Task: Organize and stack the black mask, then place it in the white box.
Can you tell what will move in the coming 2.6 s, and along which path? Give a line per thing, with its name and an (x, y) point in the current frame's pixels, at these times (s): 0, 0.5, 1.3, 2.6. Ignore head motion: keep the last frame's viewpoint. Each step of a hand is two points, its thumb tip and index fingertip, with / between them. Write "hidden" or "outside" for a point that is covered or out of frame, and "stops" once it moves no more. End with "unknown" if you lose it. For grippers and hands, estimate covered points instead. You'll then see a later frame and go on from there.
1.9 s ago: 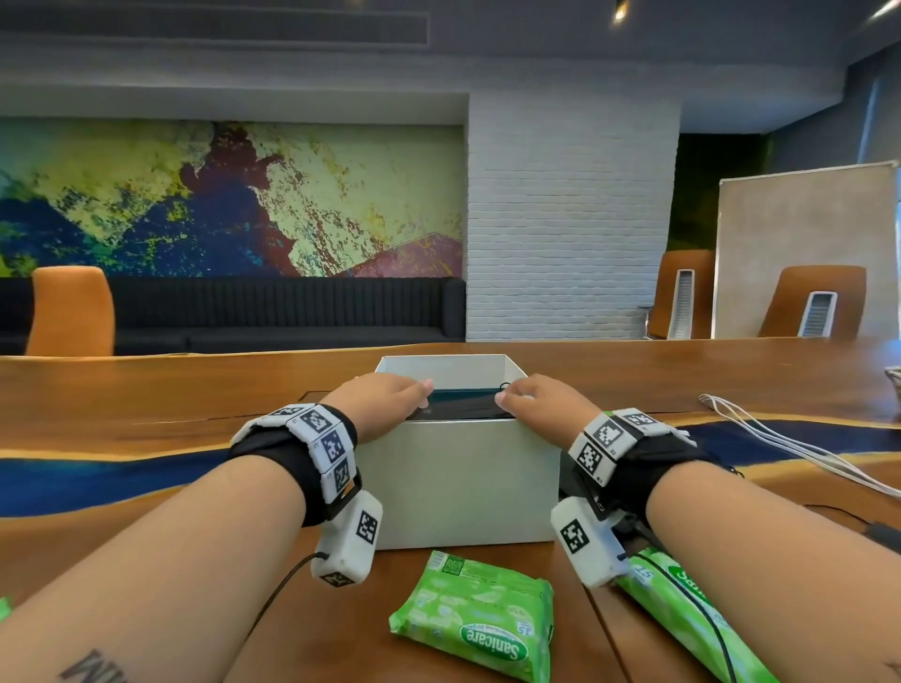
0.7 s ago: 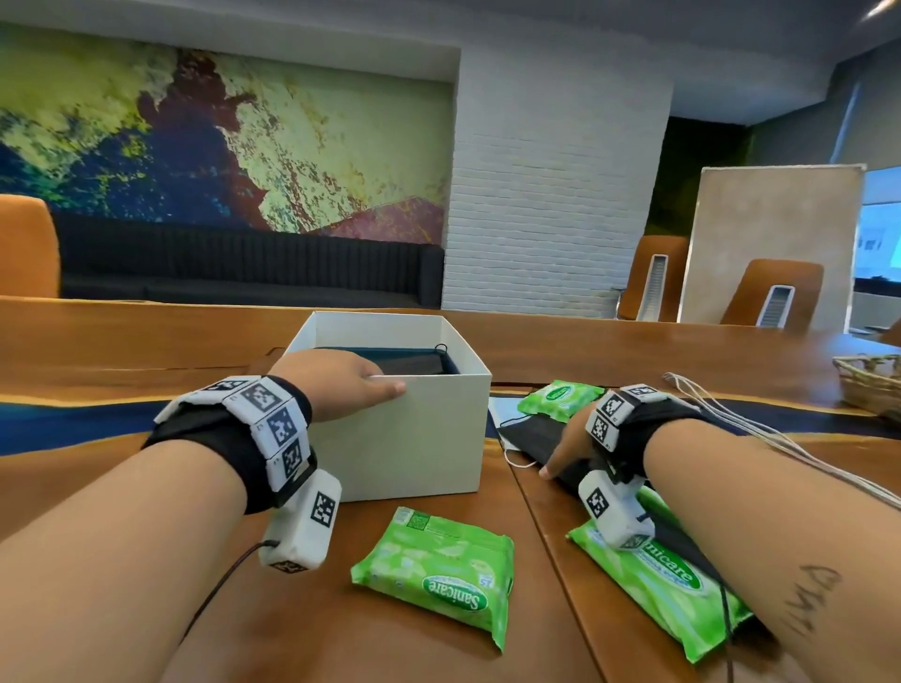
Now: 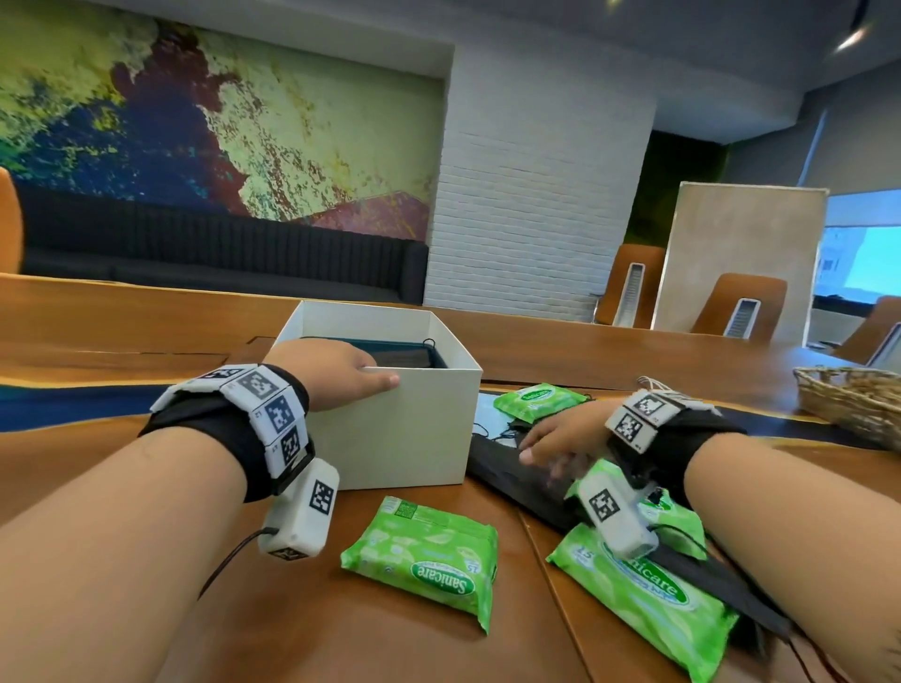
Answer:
stack of black masks: hidden (560, 434) (570, 433) (465, 437)
left hand: (401, 370)/(373, 388) (402, 368)/(372, 387) (401, 369)/(371, 380) (479, 443)/(482, 401)
right hand: (521, 461)/(524, 453) (578, 458)/(602, 460) (571, 449)/(595, 441) (470, 471)/(447, 422)

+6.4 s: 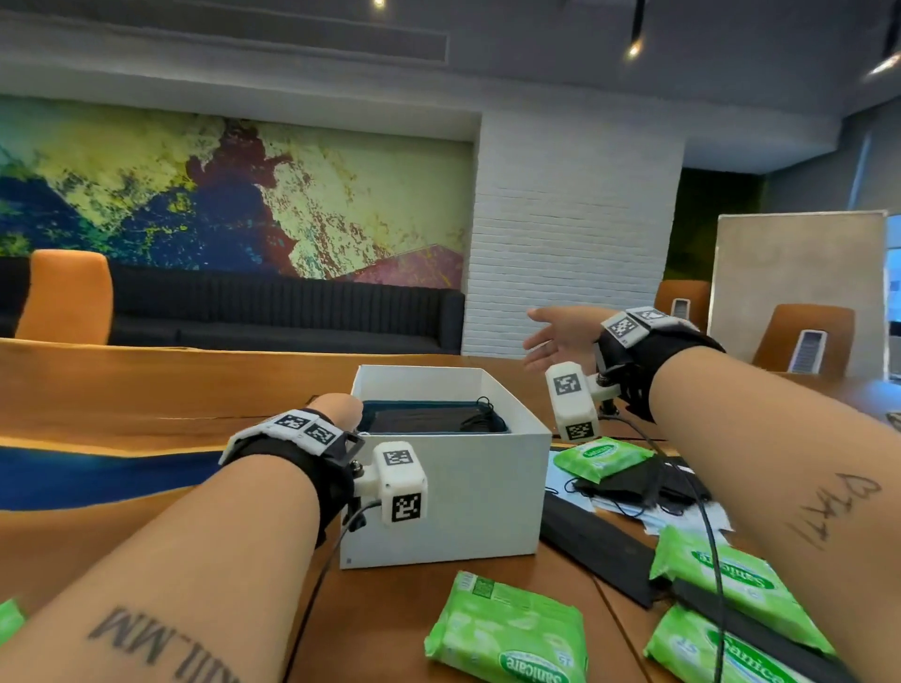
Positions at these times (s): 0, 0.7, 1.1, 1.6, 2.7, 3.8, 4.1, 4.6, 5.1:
black pleated mask: (753, 631) (753, 631) (753, 631) (765, 645) (696, 551) (681, 500) (609, 429) (482, 470) (372, 507)
stack of black masks: outside outside outside outside outside outside (813, 479) (586, 474) (421, 514)
left hand: (363, 401)/(341, 412) (626, 427)/(632, 451) (694, 540)/(644, 532) (695, 560)/(689, 567) (658, 460)/(671, 431) (631, 402)/(647, 343) (528, 330)/(525, 279) (452, 362)/(449, 307) (343, 389)/(332, 346)
right hand: (524, 316)/(525, 353) (857, 536)/(872, 565) outside outside outside (818, 460)/(808, 452) (716, 423)/(697, 415) (528, 430)/(513, 407) (400, 425)/(371, 420)

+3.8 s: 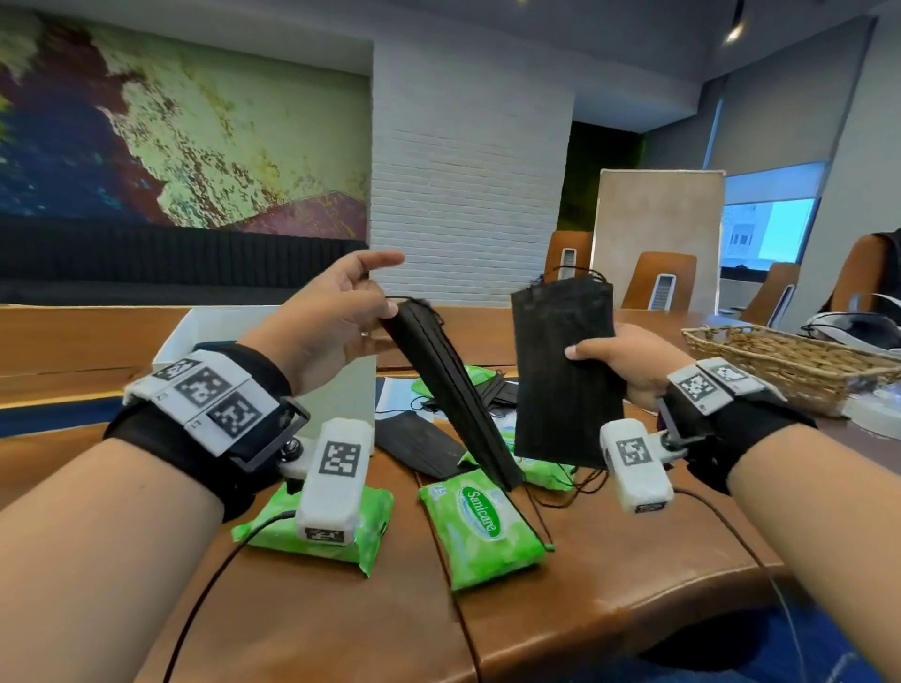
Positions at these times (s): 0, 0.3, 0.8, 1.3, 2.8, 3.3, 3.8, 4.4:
black pleated mask: (453, 390) (389, 335) (276, 379) (170, 425) (194, 442) (195, 437) (149, 380) (225, 312)
stack of black masks: (566, 370) (498, 348) (359, 367) (222, 420) (199, 441) (197, 436) (155, 380) (226, 312)
left hand: (396, 308)/(409, 255) (301, 245)/(291, 195) (234, 278)/(224, 223) (125, 312)/(103, 267) (208, 396)/(222, 366) (187, 388)/(203, 357) (102, 318)/(117, 307) (139, 284)/(98, 246)
right hand: (565, 353)/(564, 349) (494, 330)/(485, 325) (331, 344)/(320, 326) (195, 345)/(169, 344) (195, 369)/(189, 377) (196, 418)/(190, 405) (212, 414)/(219, 405) (295, 340)/(293, 324)

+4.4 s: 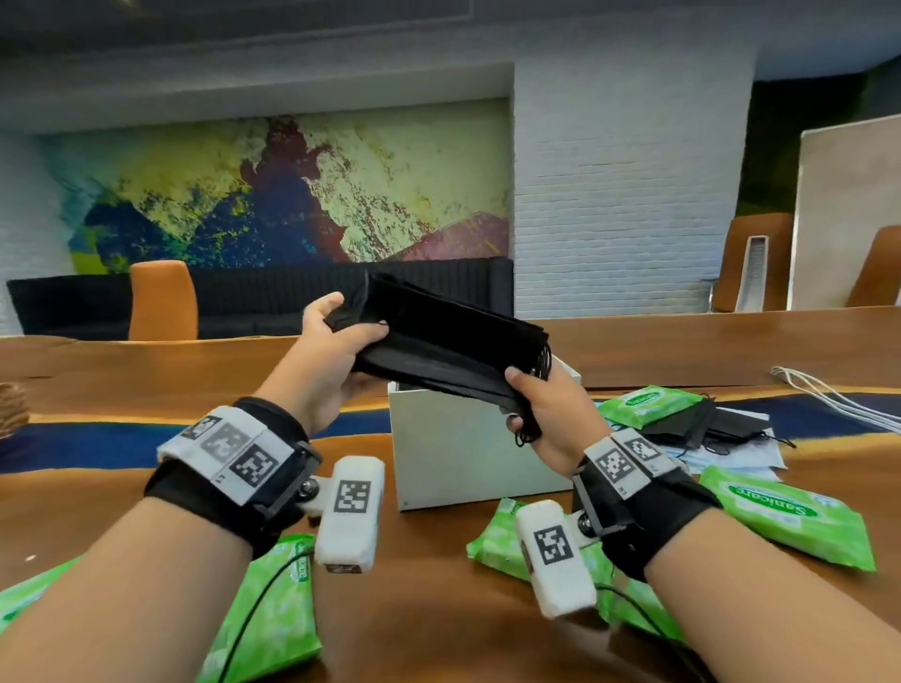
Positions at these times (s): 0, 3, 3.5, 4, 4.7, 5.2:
black pleated mask: (448, 345) (474, 374) stops
stack of black masks: (448, 345) (474, 374) stops
left hand: (384, 324)/(352, 294) (454, 385)/(433, 381) (464, 310)/(472, 307) (514, 394)/(506, 391) (493, 379)/(480, 400) (494, 379)/(479, 403)
right hand: (506, 369)/(501, 353) (560, 379)/(542, 379) (561, 375)/(545, 375) (669, 404)/(675, 419) (638, 476)/(669, 478) (647, 490)/(670, 489)

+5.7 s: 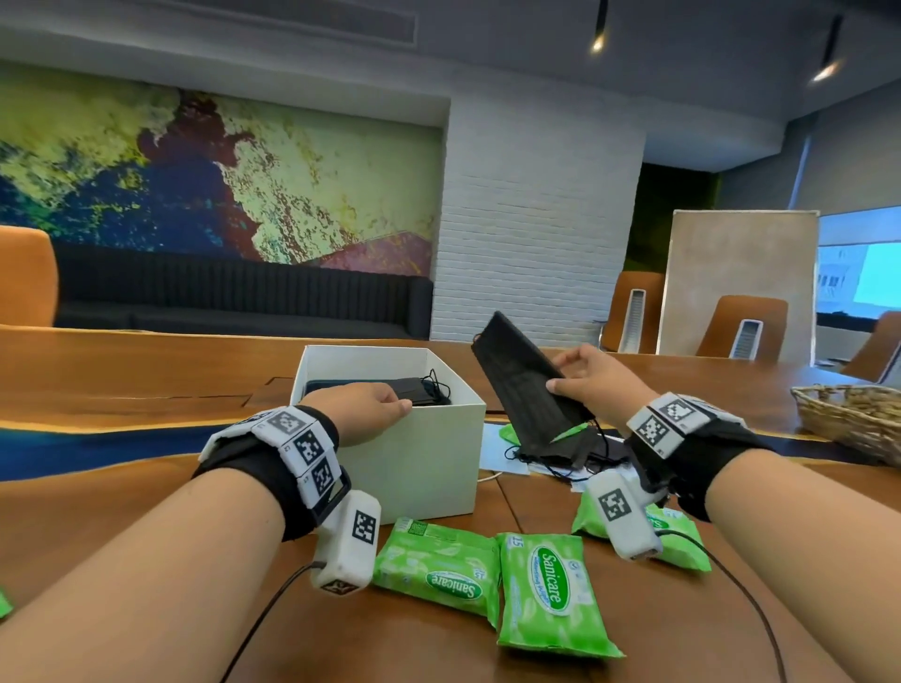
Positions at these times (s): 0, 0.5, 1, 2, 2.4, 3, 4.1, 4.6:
black pleated mask: (528, 383) (459, 373) (413, 372) (383, 378) (378, 379) (378, 389) stops
green Sanicare wipes pack: (655, 532) (655, 532) (655, 532) (655, 532) (655, 532) (655, 532) (655, 532) (638, 542)
left hand: (412, 396)/(396, 412) (402, 321)/(399, 249) (377, 330)/(381, 255) unknown
right hand: (541, 382)/(550, 368) (478, 363)/(482, 334) (446, 359)/(442, 333) (446, 394)/(429, 405) (446, 392)/(429, 407) (444, 394)/(428, 408) (650, 527)/(653, 482) (648, 576)/(606, 504)

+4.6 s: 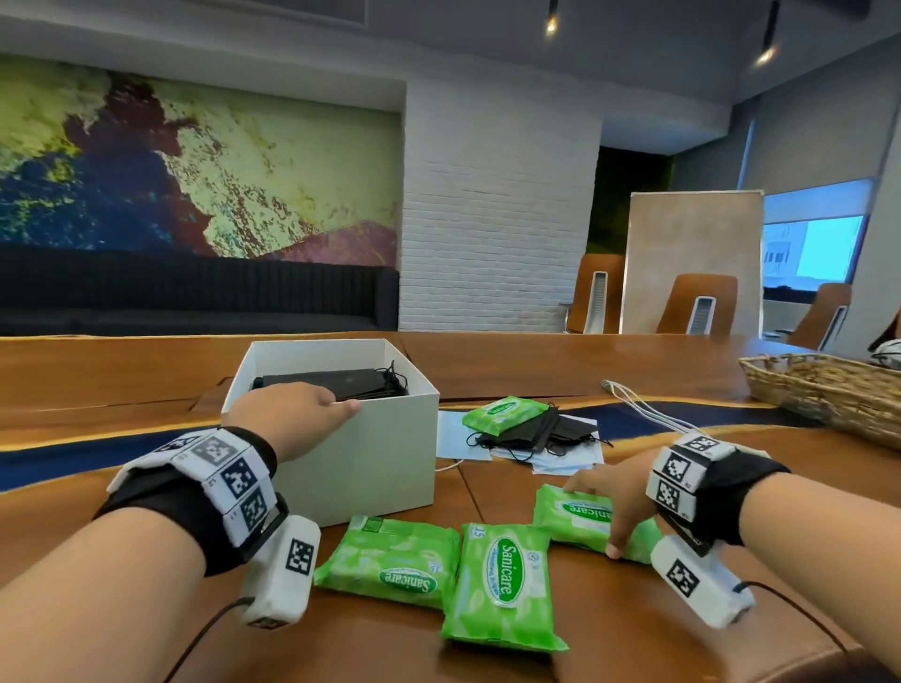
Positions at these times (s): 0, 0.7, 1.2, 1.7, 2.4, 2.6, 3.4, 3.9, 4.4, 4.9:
stack of black masks: (538, 431) (517, 436) (513, 446) (490, 459) (493, 439) (502, 419) (402, 418) (273, 547) (263, 536) (278, 530)
green Sanicare wipes pack: (594, 521) (608, 564) (608, 564) (608, 564) (608, 564) (608, 564) (608, 564) hidden hidden hidden
green Sanicare wipes pack: (504, 414) (504, 414) (505, 414) (480, 429) (499, 433) stops
pile of white and black masks: (556, 455) (556, 455) (529, 467) (508, 490) (504, 493) (504, 493) (504, 493) hidden hidden hidden
left hand: (357, 394)/(328, 430) (358, 395)/(323, 432) (360, 395)/(331, 427) (359, 395)/(335, 419) (359, 395)/(328, 428) (359, 396)/(324, 433) (417, 402)/(416, 373) (299, 527)/(318, 483) (260, 534)/(290, 480) (277, 544)/(288, 516)
right hand: (605, 553)/(564, 485) (530, 450)/(524, 412) (545, 472)/(528, 443) (509, 453)/(500, 449) (516, 446)/(514, 439) (522, 416)/(518, 413) (448, 441)/(407, 396) (318, 520)/(325, 485) (259, 458)/(279, 440) (268, 430)/(291, 419)

